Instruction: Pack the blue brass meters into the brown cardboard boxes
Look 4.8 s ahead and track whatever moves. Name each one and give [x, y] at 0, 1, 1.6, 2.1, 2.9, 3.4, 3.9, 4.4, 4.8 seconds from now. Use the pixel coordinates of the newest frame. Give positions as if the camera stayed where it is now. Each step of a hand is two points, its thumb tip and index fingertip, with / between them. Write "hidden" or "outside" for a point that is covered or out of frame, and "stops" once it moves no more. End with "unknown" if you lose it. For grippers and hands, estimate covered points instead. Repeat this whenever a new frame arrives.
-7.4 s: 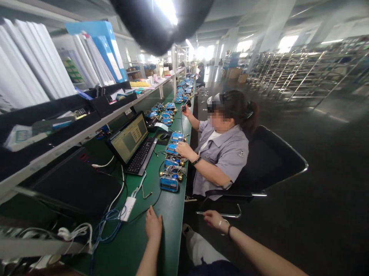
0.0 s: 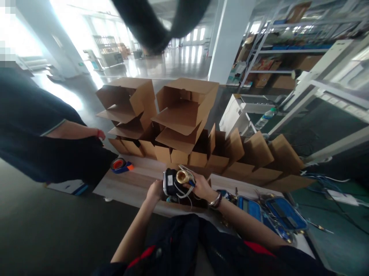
blue brass meter: [176, 184] [187, 193] hidden hidden hidden hidden hidden hidden hidden
blue brass meter: [285, 214] [285, 214] [285, 214] [285, 214] [285, 214] [285, 214] [285, 214] [280, 207] [302, 210]
brown cardboard box: [184, 196] [188, 188] [187, 194] [187, 192] [161, 187] [129, 184] stops
brown cardboard box: [186, 104] [186, 104] [186, 104] [186, 104] [185, 104] [260, 169] [176, 167] [174, 168] [172, 167]
left hand: [164, 186]/[166, 188] [173, 182]/[169, 177] [181, 207]/[183, 187] [182, 210]/[184, 192] [171, 191]/[164, 177] [150, 184]/[146, 178] [180, 184]/[174, 171] [182, 189]/[181, 182] [191, 194]/[193, 189]
right hand: [182, 185]/[181, 176] [199, 186]/[201, 178] [202, 214]/[188, 186] [193, 214]/[187, 191] [211, 97]/[212, 102] [258, 213]/[250, 204] [240, 200]/[240, 192] [285, 211]/[294, 205] [301, 211]/[312, 201]

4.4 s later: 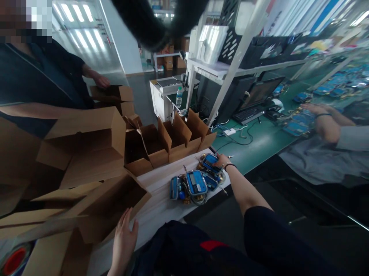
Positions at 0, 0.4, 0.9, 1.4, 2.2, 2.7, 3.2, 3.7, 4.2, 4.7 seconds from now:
blue brass meter: [211, 163] [219, 158] [189, 200] [161, 222] [166, 177] [168, 182] [127, 235] [107, 230] [144, 217] [141, 217]
brown cardboard box: [110, 207] [104, 210] [104, 210] [104, 210] [104, 210] [104, 210] [104, 210] [129, 226] [142, 211] [141, 212]
left hand: [135, 218]/[132, 208] [147, 214]/[148, 205] [183, 205]/[186, 184] [125, 210]/[150, 192] [122, 234]/[129, 237] [111, 222]/[113, 227] [111, 217]/[119, 208] [102, 237]/[105, 232] [113, 241]/[116, 226] [106, 221]/[105, 221]
right hand: [214, 164]/[216, 156] [219, 160]/[220, 149] [208, 204]/[210, 184] [174, 219]/[165, 209] [183, 169]/[152, 170] [181, 174]/[152, 178] [129, 258]/[125, 222] [104, 246]/[110, 229] [137, 227]/[130, 225] [148, 213]/[146, 215]

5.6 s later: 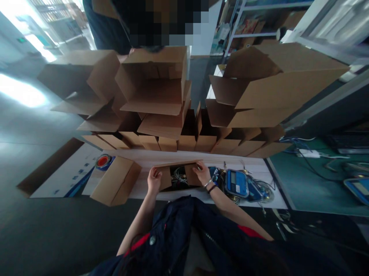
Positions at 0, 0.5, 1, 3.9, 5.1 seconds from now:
blue brass meter: [237, 184] [237, 184] [237, 184] [235, 179] [245, 192]
brown cardboard box: [179, 176] [181, 186] [180, 181] [140, 175] [140, 175]
brown cardboard box: hidden [159, 50] [159, 50] hidden [184, 177]
left hand: [160, 173]/[156, 166] [158, 177]/[163, 178] [173, 192]/[177, 177] unknown
right hand: [193, 168]/[193, 163] [197, 176]/[189, 175] [197, 193]/[184, 175] [238, 177]/[240, 174] unknown

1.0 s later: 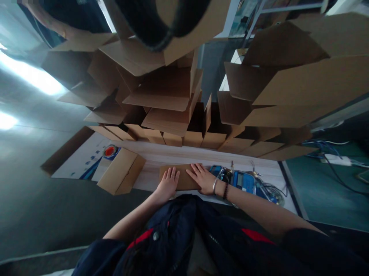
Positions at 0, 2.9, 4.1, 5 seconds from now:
blue brass meter: [244, 183] [242, 180] [265, 208] [266, 185]
brown cardboard box: [182, 177] [141, 170] stops
brown cardboard box: [164, 34] hidden [184, 180] [184, 180]
right hand: [198, 191]/[186, 171] [245, 180]/[248, 176] unknown

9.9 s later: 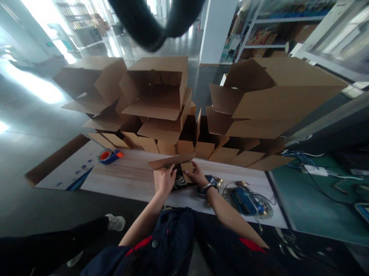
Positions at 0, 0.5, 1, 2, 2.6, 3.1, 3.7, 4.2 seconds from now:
blue brass meter: [180, 179] [180, 179] [180, 179] [178, 177] [174, 173] [162, 174] stops
brown cardboard box: [174, 172] [174, 173] [173, 174] [173, 173] [170, 174] [158, 169] [154, 171] [158, 173]
left hand: [174, 170]/[174, 165] [170, 174]/[172, 169] [170, 175]/[172, 172] [179, 180]/[178, 179] [175, 178]/[176, 177] [154, 179]/[151, 170] [148, 178]/[147, 173] [149, 176]/[142, 171]
right hand: [185, 171]/[189, 162] [184, 171]/[188, 162] [184, 171]/[188, 162] [187, 172]/[188, 163] [176, 183]/[172, 185] [163, 179]/[160, 180] [162, 184]/[156, 181] [169, 176]/[165, 173]

